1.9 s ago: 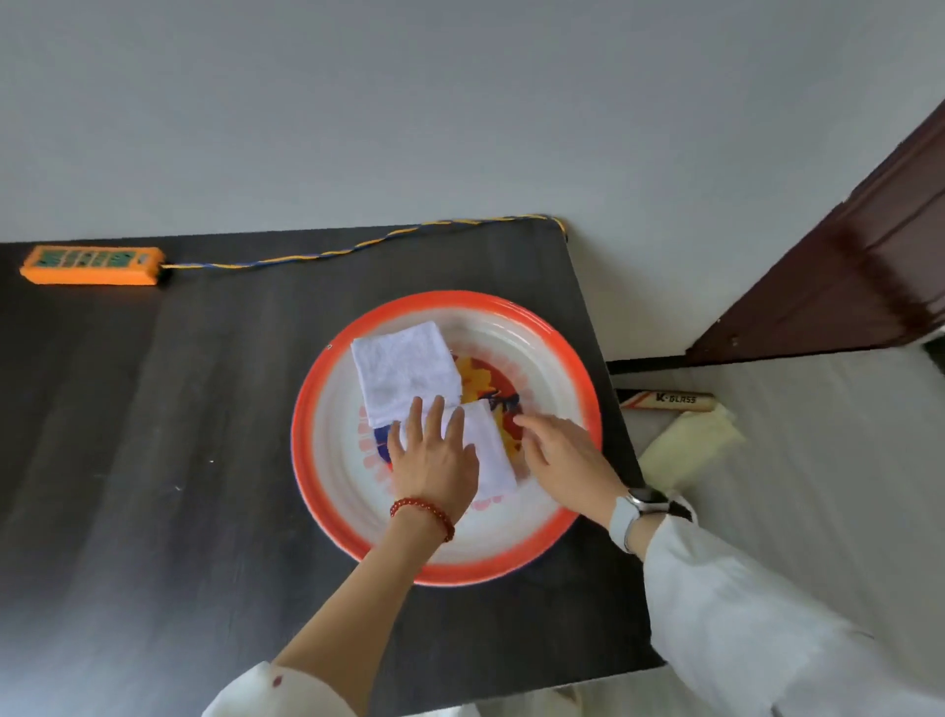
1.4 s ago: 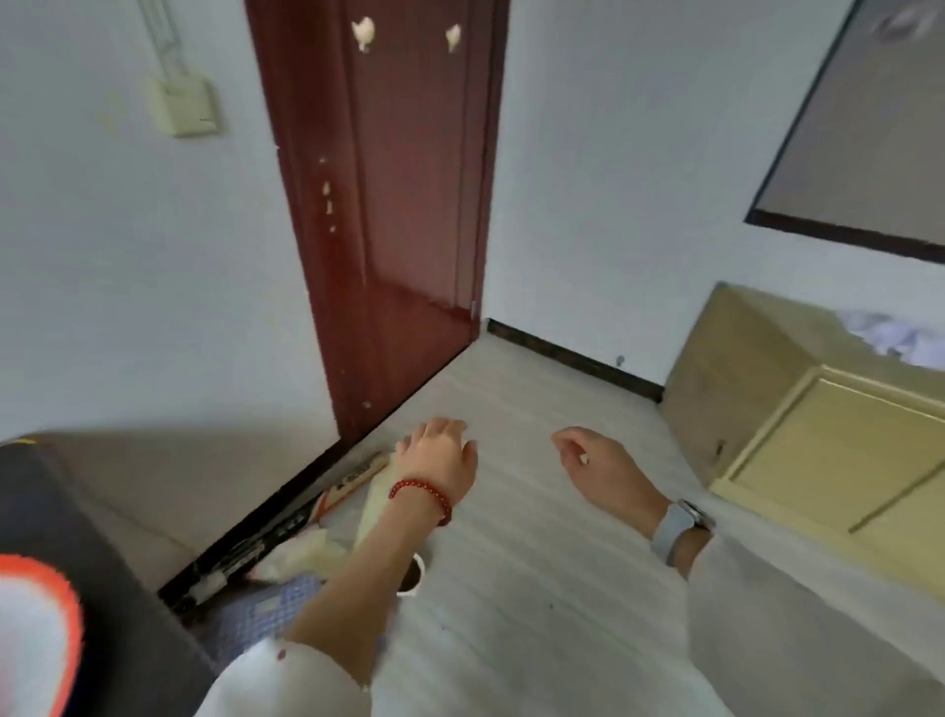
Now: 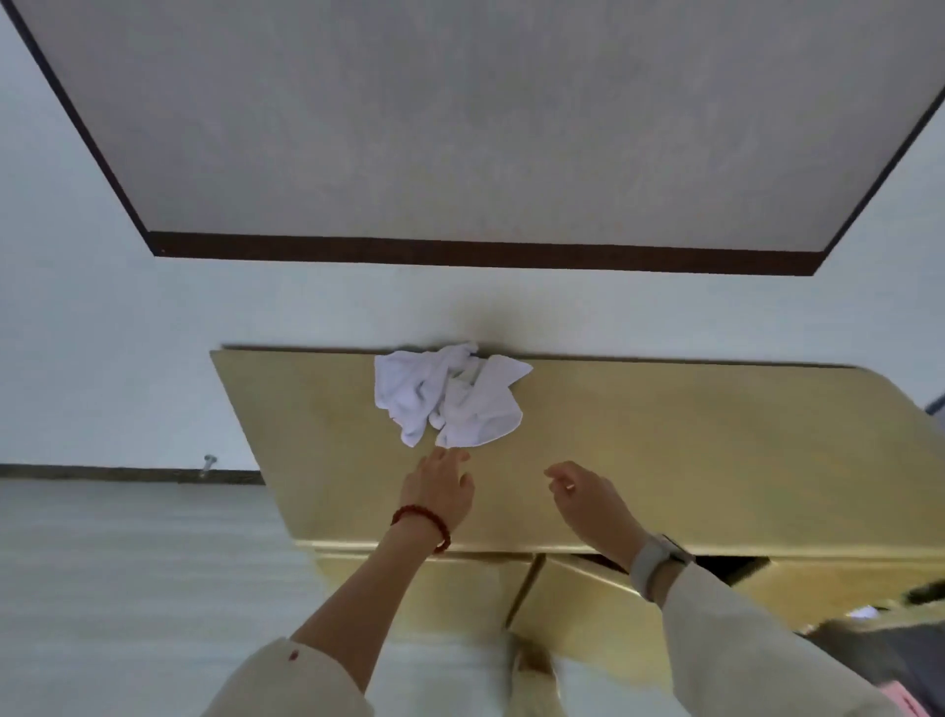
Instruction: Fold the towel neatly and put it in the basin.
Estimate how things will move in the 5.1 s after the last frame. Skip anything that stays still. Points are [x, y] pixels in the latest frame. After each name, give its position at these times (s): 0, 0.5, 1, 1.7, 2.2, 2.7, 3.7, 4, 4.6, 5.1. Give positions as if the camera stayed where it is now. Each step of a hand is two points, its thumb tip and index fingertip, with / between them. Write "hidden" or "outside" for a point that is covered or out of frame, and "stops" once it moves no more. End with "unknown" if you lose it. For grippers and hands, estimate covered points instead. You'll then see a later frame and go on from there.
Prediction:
small white towel: [487, 404] [490, 390] [518, 367] [615, 278] [672, 404] [684, 442] [662, 440] stops
left hand: [466, 471]/[466, 452] [471, 433]/[465, 419] [494, 333]/[495, 328] [543, 234]/[540, 237] [621, 464]/[618, 461] [609, 448]/[610, 468] [577, 440]/[577, 438] [578, 438]/[578, 437] [606, 429]/[599, 421] [622, 430]/[625, 432]
right hand: [556, 485]/[542, 476] [509, 414]/[513, 414] [518, 317]/[507, 318] [686, 247]/[673, 246] [737, 430]/[715, 425] [728, 439]/[732, 451] [694, 411]/[694, 416] [694, 414]/[695, 418] [688, 416]/[679, 408] [659, 420]/[656, 423]

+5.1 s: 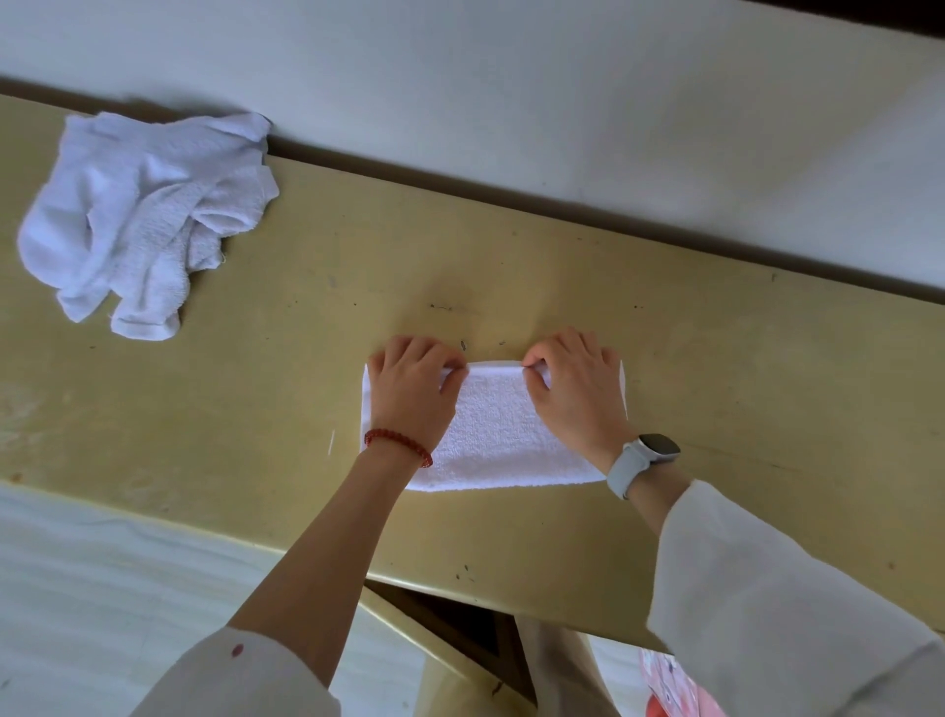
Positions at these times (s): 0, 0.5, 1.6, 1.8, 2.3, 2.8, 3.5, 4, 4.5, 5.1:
small white towel: [495, 424] [494, 419] [496, 420] [468, 422] [474, 438] [473, 438] [472, 443] [471, 449] [474, 446] [445, 376]
left hand: [454, 368]/[458, 373] [446, 351]/[454, 360] [446, 428]/[440, 382] [414, 398]/[399, 331] [353, 379]/[331, 353] [355, 378]/[349, 347] [357, 374]/[346, 347] [358, 366]/[348, 351] [357, 356]/[354, 356] [326, 294]/[338, 285]
right hand: [535, 363]/[531, 364] [553, 354]/[533, 360] [565, 423]/[564, 380] [554, 474]/[558, 433] [446, 320]/[434, 292] [433, 303]/[432, 311] [431, 309]/[435, 306] [437, 321]/[438, 317] [439, 313]/[435, 308] [431, 239]/[414, 234]

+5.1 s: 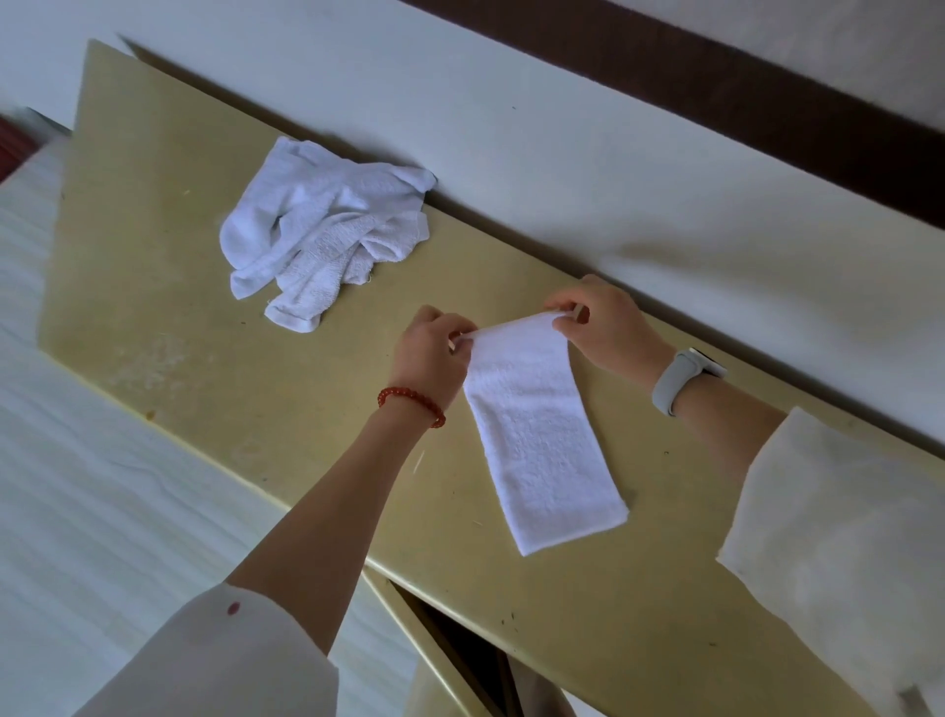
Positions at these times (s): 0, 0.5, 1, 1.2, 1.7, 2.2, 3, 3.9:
small white towel: [540, 432] [541, 444] [542, 450] [542, 452] [546, 450] [549, 452] [548, 459] [547, 462]
left hand: [460, 335]/[471, 330] [498, 468]/[506, 462] [501, 519]/[514, 516] [501, 527]/[516, 520] [491, 519]/[514, 517] [544, 496]/[551, 466] [563, 506]/[549, 443] [518, 441]/[519, 391]
right hand: [560, 314]/[545, 305] [610, 441]/[593, 435] [614, 498]/[603, 497] [617, 500]/[606, 498] [624, 513]/[600, 501] [641, 449]/[642, 437] [664, 426]/[645, 426] [552, 478]/[548, 427]

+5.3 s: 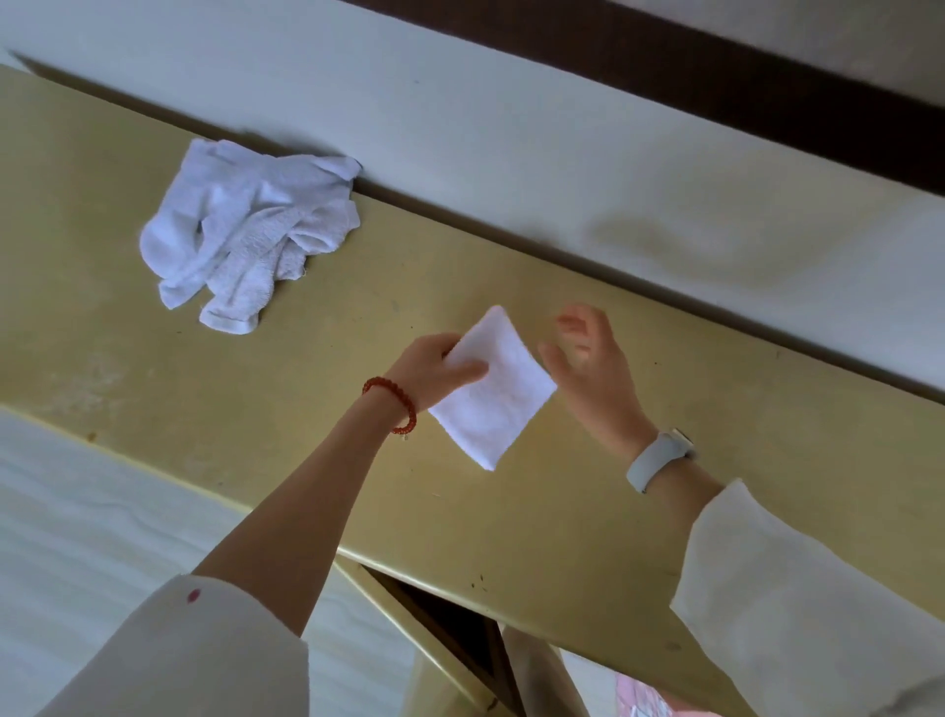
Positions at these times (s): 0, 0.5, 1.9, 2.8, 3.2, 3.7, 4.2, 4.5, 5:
small white towel: [493, 389] [440, 347] hidden hidden hidden hidden hidden hidden hidden
left hand: [485, 364]/[473, 369] [343, 292]/[419, 318] unknown
right hand: [542, 343]/[553, 314] [493, 332]/[483, 317] unknown

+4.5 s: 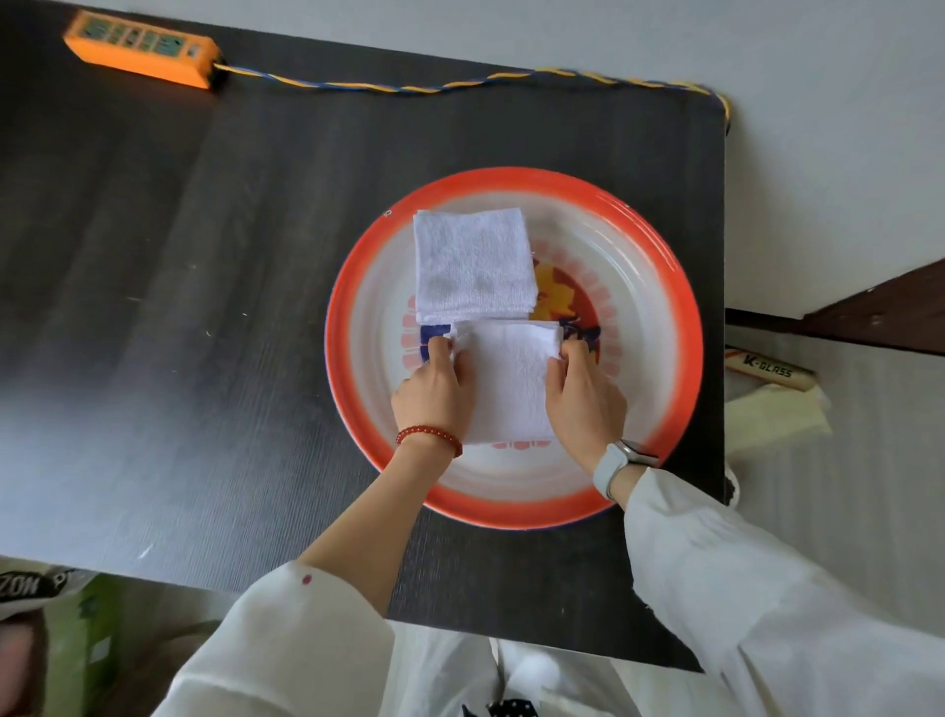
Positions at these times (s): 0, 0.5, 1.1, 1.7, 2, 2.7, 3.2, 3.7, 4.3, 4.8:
small white towel: [506, 380] [502, 380] [557, 428] hidden hidden hidden hidden hidden hidden hidden
left hand: [454, 352]/[444, 349] [485, 376]/[473, 325] outside unknown
right hand: [558, 355]/[565, 357] [520, 375]/[529, 324] outside unknown

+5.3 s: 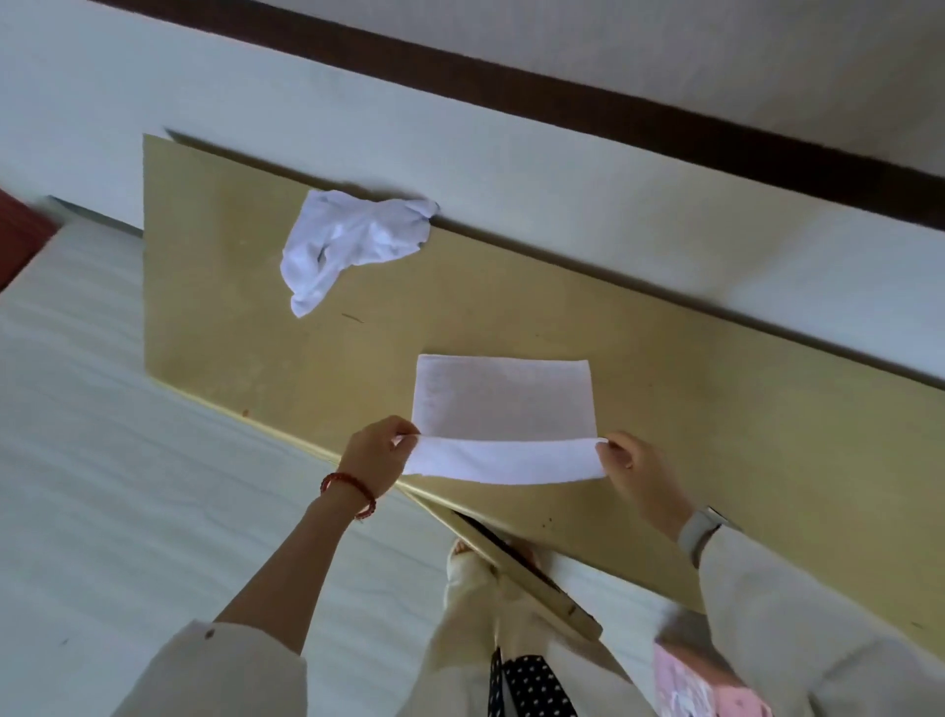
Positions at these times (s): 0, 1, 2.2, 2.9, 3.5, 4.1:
small white towel: [505, 421] [504, 400] [500, 398] [502, 394] [503, 397] [484, 408]
left hand: [407, 436]/[413, 435] [417, 353]/[423, 348] [474, 361]/[477, 365] [469, 359]/[481, 345] [461, 395]/[457, 372] [443, 380]/[426, 337]
right hand: [602, 446]/[595, 450] [591, 361]/[583, 362] [530, 357]/[528, 360] [536, 366]/[524, 351] [550, 386]/[548, 360] [542, 453]/[548, 445]

